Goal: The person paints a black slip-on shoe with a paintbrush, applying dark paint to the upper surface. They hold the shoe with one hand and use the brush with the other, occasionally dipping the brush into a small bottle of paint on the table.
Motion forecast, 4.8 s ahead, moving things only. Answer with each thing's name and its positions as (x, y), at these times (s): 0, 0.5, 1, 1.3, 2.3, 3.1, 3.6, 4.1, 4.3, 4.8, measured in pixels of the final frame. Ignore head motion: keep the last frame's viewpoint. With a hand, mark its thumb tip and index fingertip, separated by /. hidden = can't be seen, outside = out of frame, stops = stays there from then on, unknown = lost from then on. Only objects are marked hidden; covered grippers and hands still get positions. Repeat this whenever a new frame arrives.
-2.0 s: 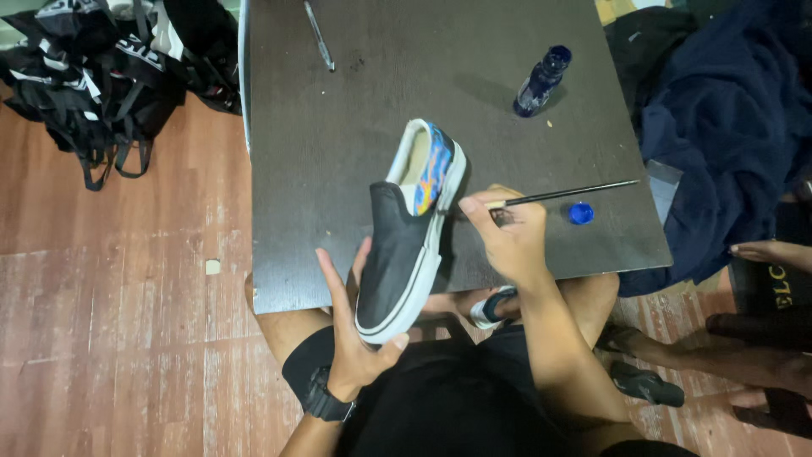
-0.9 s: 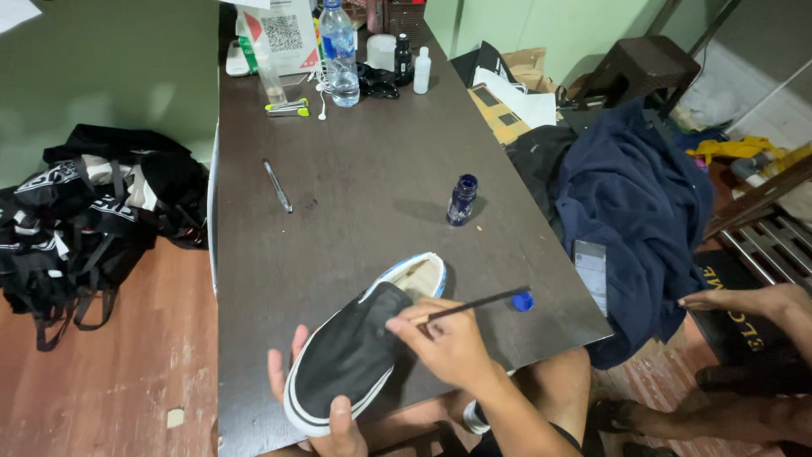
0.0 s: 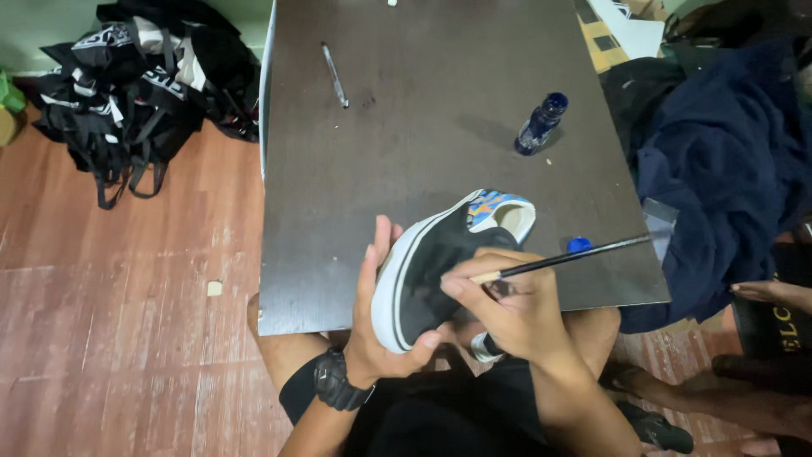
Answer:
black slip-on shoe with flame pattern: (438, 264) (436, 269) (435, 268) (447, 279) (433, 267) (445, 268) (445, 271) (450, 277) (454, 283) (453, 286)
long black paintbrush: (548, 263) (547, 257) (554, 276) (569, 278) (557, 314) (549, 317) (580, 296) (575, 285) (572, 290) (586, 276)
left hand: (432, 337)/(371, 250) (431, 347)/(374, 254) (430, 345)/(376, 253) (434, 363)/(381, 287) (412, 382)/(372, 270) (424, 372)/(387, 272) (424, 374)/(389, 273) (441, 395)/(402, 300) (445, 408)/(408, 316) (440, 408)/(403, 319)
right hand: (446, 277)/(449, 290) (454, 243)/(452, 253) (458, 255)/(455, 252) (473, 269)/(468, 267) (459, 313)/(455, 314) (449, 321)/(440, 313) (483, 273)/(478, 277) (489, 264)/(487, 275) (470, 299)/(464, 299) (486, 261)/(485, 265)

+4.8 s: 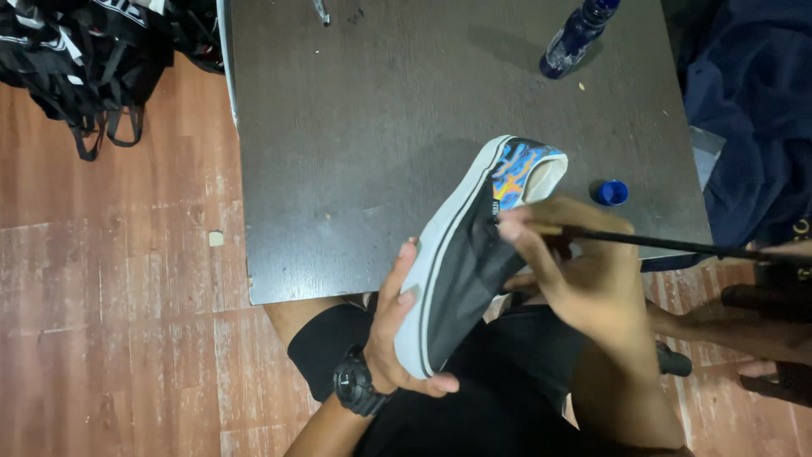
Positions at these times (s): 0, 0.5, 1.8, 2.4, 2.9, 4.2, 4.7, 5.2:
black slip-on shoe with flame pattern: (467, 251) (445, 244) (438, 232) (445, 237) (444, 234) (429, 226) (430, 222) (433, 228)
long black paintbrush: (641, 241) (596, 233) (600, 248) (564, 247) (574, 251) (547, 235) (565, 229) (574, 252)
left hand: (454, 388)/(409, 295) (420, 353)/(382, 254) (412, 331)/(373, 240) (427, 324)/(391, 246) (426, 322)/(379, 242) (415, 318)/(359, 233) (402, 311)/(358, 229) (406, 317)/(368, 230)
right hand: (510, 223)/(507, 226) (483, 252)/(468, 266) (489, 232)/(483, 229) (455, 267)/(452, 273) (468, 280)/(465, 290) (444, 261)/(449, 260) (453, 234)/(451, 238) (442, 271)/(439, 274)

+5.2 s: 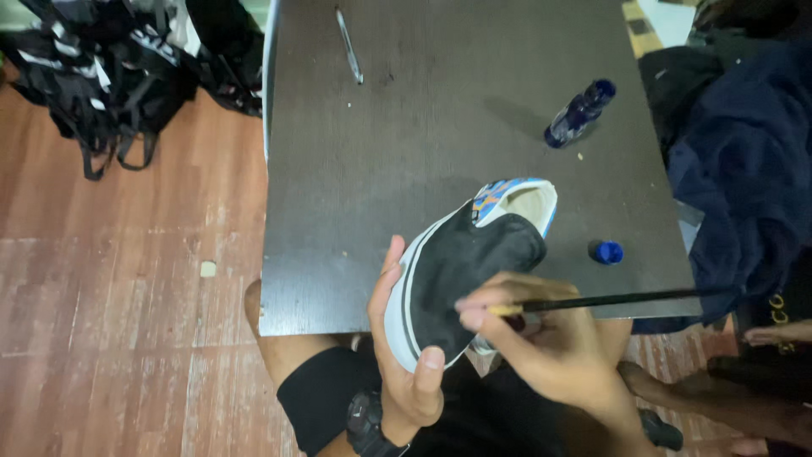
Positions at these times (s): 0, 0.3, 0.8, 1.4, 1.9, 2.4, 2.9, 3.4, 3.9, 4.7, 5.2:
black slip-on shoe with flame pattern: (462, 269) (470, 266) (475, 271) (488, 284) (472, 274) (455, 270) (449, 258) (445, 258) (444, 255) (479, 284) (494, 297)
long black paintbrush: (590, 301) (590, 308) (617, 279) (611, 294) (624, 326) (602, 334) (607, 302) (605, 317) (612, 305) (633, 332) (677, 330)
left hand: (435, 351)/(399, 267) (436, 347)/(408, 259) (432, 346)/(416, 256) (451, 364)/(427, 272) (424, 351)/(388, 266) (408, 343)/(369, 273) (393, 330)/(353, 269) (429, 321)/(351, 271) (414, 326)/(357, 269) (474, 376)/(415, 309) (491, 393)/(447, 333)
right hand: (465, 311)/(462, 314) (480, 323)/(473, 326) (510, 278)/(504, 281) (505, 300)/(499, 306) (512, 302)/(506, 300) (485, 321)/(487, 318) (518, 267)/(514, 275) (527, 287)/(522, 294) (526, 258)/(521, 260) (552, 288)/(550, 295) (567, 291)/(563, 297)

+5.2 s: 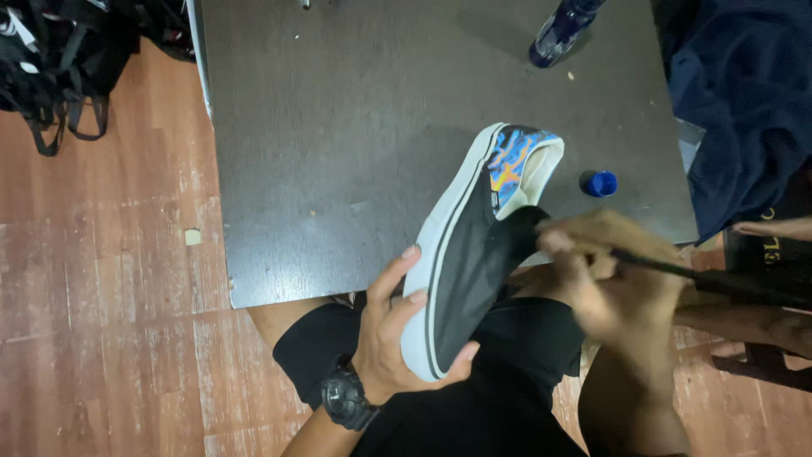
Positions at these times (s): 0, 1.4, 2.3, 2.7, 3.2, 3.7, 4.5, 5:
long black paintbrush: (672, 269) (609, 128) (579, 278) (611, 342) (579, 356) (596, 334) (625, 313) (615, 291)
left hand: (475, 346)/(421, 294) (460, 344)/(425, 307) (461, 344)/(414, 304) (459, 342)/(403, 298) (456, 343)/(401, 298) (460, 339)/(400, 294) (463, 341)/(400, 297) (461, 342)/(395, 293)
right hand: (551, 235)/(547, 242) (505, 179)/(503, 196) (461, 315)/(447, 301) (454, 328)/(437, 311) (457, 333)/(438, 320) (475, 309)/(459, 299) (503, 271)/(501, 270) (503, 248)/(496, 246)

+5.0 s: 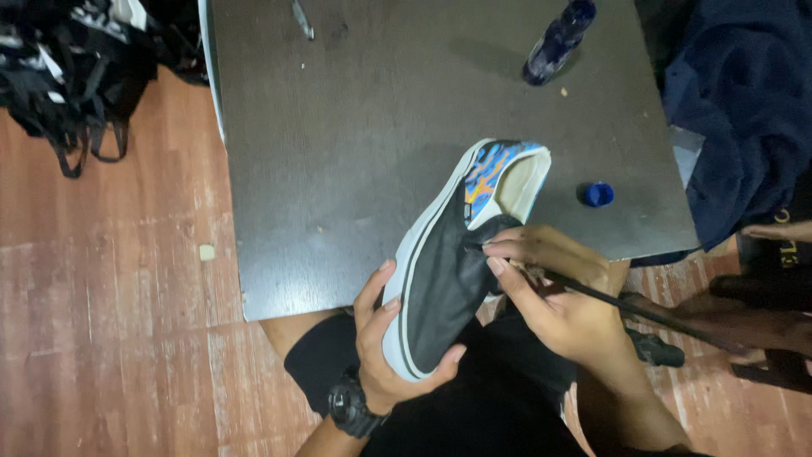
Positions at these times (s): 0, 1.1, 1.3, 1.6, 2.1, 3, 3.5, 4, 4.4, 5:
black slip-on shoe with flame pattern: (457, 256) (458, 251) (460, 253) (455, 255) (452, 256) (453, 262) (443, 256) (436, 255) stops
long black paintbrush: (603, 298) (567, 341) (584, 333) (606, 306) (589, 292) (594, 302) (621, 291) (599, 307) (604, 291) (602, 262)
left hand: (461, 350)/(396, 304) (458, 348)/(404, 302) (464, 354)/(405, 306) (465, 350)/(401, 301) (462, 345)/(392, 296) (480, 367)/(422, 330) (462, 357)/(401, 322) (455, 355)/(397, 321) (449, 354)/(392, 317) (447, 353)/(389, 316)
right hand: (496, 259)/(490, 257) (453, 345)/(437, 335) (466, 305)/(460, 309) (490, 254)/(488, 249) (482, 297)/(480, 314) (477, 310)/(477, 303) (498, 266)/(513, 298) (478, 321)/(473, 310) (485, 298)/(482, 304) (484, 259)/(490, 266)

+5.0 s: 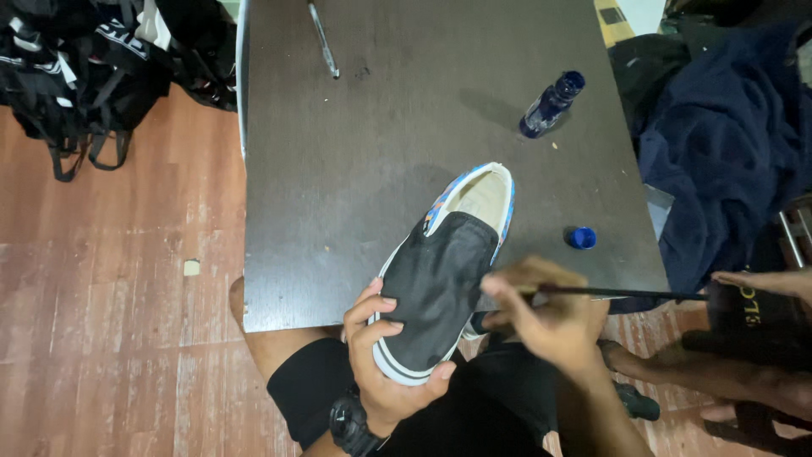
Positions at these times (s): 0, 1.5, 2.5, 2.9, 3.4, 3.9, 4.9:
black slip-on shoe with flame pattern: (443, 273) (424, 264) (416, 254) (418, 254) (431, 264) (434, 268) (457, 284)
long black paintbrush: (590, 292) (576, 293) (559, 264) (566, 253) (583, 289) (595, 272) (622, 281)
left hand: (449, 367)/(397, 329) (413, 343)/(375, 312) (382, 324)/(355, 300) (382, 322)/(355, 299) (418, 340)/(379, 310) (428, 348)/(385, 315) (464, 372)/(428, 339)
right hand: (485, 283)/(490, 291) (501, 254)/(495, 262) (489, 233)/(481, 239) (502, 221)/(496, 228) (491, 261)/(487, 262) (510, 233)/(503, 236) (515, 248)/(516, 247)

